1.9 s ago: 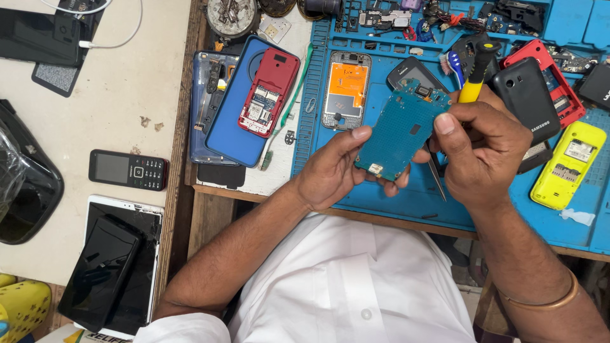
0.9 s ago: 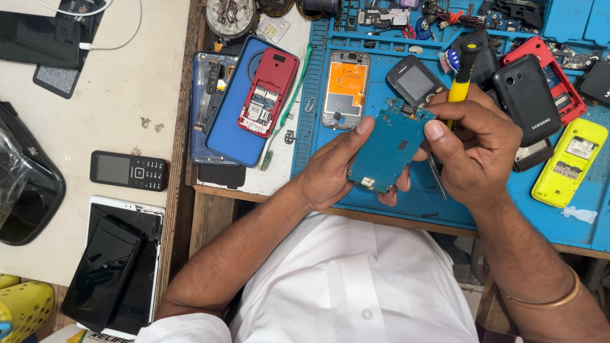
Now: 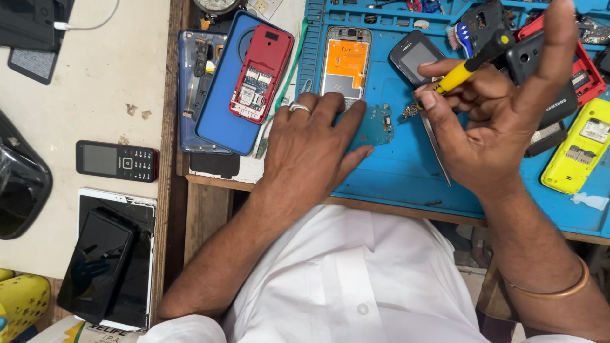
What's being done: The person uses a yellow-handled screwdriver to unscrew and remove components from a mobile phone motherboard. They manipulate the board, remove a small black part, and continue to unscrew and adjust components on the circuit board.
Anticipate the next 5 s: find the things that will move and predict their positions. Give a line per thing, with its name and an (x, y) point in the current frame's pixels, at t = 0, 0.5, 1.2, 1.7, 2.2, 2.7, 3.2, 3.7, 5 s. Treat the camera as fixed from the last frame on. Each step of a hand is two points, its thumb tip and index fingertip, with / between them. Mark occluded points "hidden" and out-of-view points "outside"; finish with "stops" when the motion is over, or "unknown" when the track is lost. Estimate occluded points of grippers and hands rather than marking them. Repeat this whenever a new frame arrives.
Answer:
teal phone circuit board: (367, 129) (367, 137) (367, 137) (367, 137) (366, 140) (362, 150) (360, 147) (360, 144) (360, 149)
yellow-handled screwdriver: (457, 75) (446, 84) (440, 86) (442, 88) (424, 108) (417, 120) (416, 118) (409, 124) (415, 123)
left hand: (367, 154)/(362, 105) (381, 159)/(363, 116) (382, 158)/(362, 120) (381, 157)/(362, 120) (380, 160)/(361, 120) (379, 169)/(361, 130) (376, 169)/(356, 129) (376, 168)/(357, 127) (352, 136)/(353, 110)
right hand: (441, 94)/(496, 50) (421, 94)/(487, 38) (417, 96)/(473, 46) (419, 95)/(475, 49) (400, 115)/(450, 81) (402, 130)/(431, 89) (402, 128)/(436, 83) (394, 137)/(419, 99) (391, 135)/(426, 106)

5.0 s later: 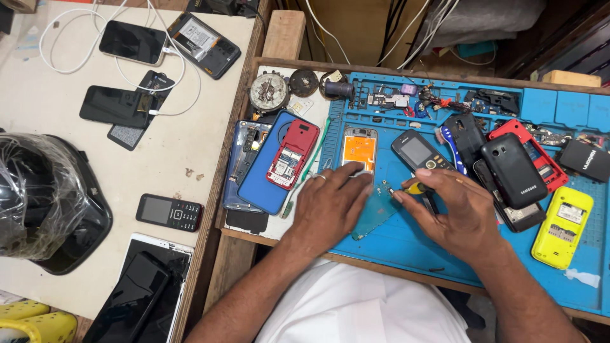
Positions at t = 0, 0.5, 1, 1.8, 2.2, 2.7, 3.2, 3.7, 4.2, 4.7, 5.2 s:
teal phone circuit board: (375, 210) (374, 214) (374, 214) (372, 213) (383, 219) (380, 201) (380, 197) (380, 197) (376, 205) stops
yellow-handled screwdriver: (417, 188) (418, 187) (418, 186) (415, 186) (419, 179) (418, 163) (420, 162) (427, 157) (416, 175) stops
left hand: (368, 198)/(369, 179) (359, 196)/(361, 186) (345, 192)/(342, 184) (361, 192)/(356, 185) (379, 220)/(377, 206) (387, 225)/(376, 185) (391, 217)/(380, 188) (387, 215)/(378, 188) (384, 224)/(376, 197) stops
right hand: (400, 198)/(424, 173) (402, 197)/(426, 168) (401, 201)/(426, 168) (400, 200)/(423, 168) (405, 191)/(428, 160) (402, 174)/(430, 139) (404, 174)/(432, 139) (404, 170)/(443, 128) (399, 185)/(427, 152) stops

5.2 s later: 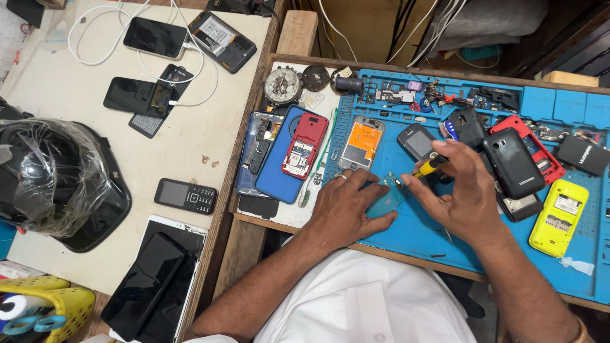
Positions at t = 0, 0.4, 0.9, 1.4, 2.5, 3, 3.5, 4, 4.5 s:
yellow-handled screwdriver: (428, 167) (426, 168) (424, 166) (432, 156) (438, 158) (437, 157) (430, 163) (428, 164) (426, 169)
right hand: (410, 180)/(439, 146) (409, 180)/(432, 149) (414, 178)/(434, 138) (416, 169)/(453, 138) (442, 177)/(455, 163) (434, 171)/(450, 156) (438, 176)/(451, 160) (444, 173)/(456, 157) (444, 175)/(455, 158)

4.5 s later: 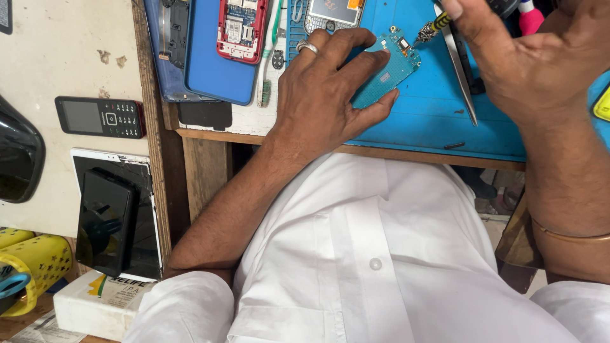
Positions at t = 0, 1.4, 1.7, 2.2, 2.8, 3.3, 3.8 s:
teal phone circuit board: (386, 67) (387, 65) (386, 67) (383, 68) (376, 77) (373, 76) (371, 73)
yellow-handled screwdriver: (443, 16) (462, 5) (466, 3) outside (464, 7) (455, 7) (454, 7)
left hand: (393, 95)/(383, 56) (393, 95)/(383, 56) (392, 96)/(382, 58) (391, 95)/(381, 57) (388, 104)/(377, 66) (385, 107)/(370, 68) (383, 104)/(369, 64)
right hand: (473, 23)/outside (475, 28)/outside (471, 29)/outside (464, 21)/outside (433, 28)/outside (439, 24)/outside (421, 32)/outside

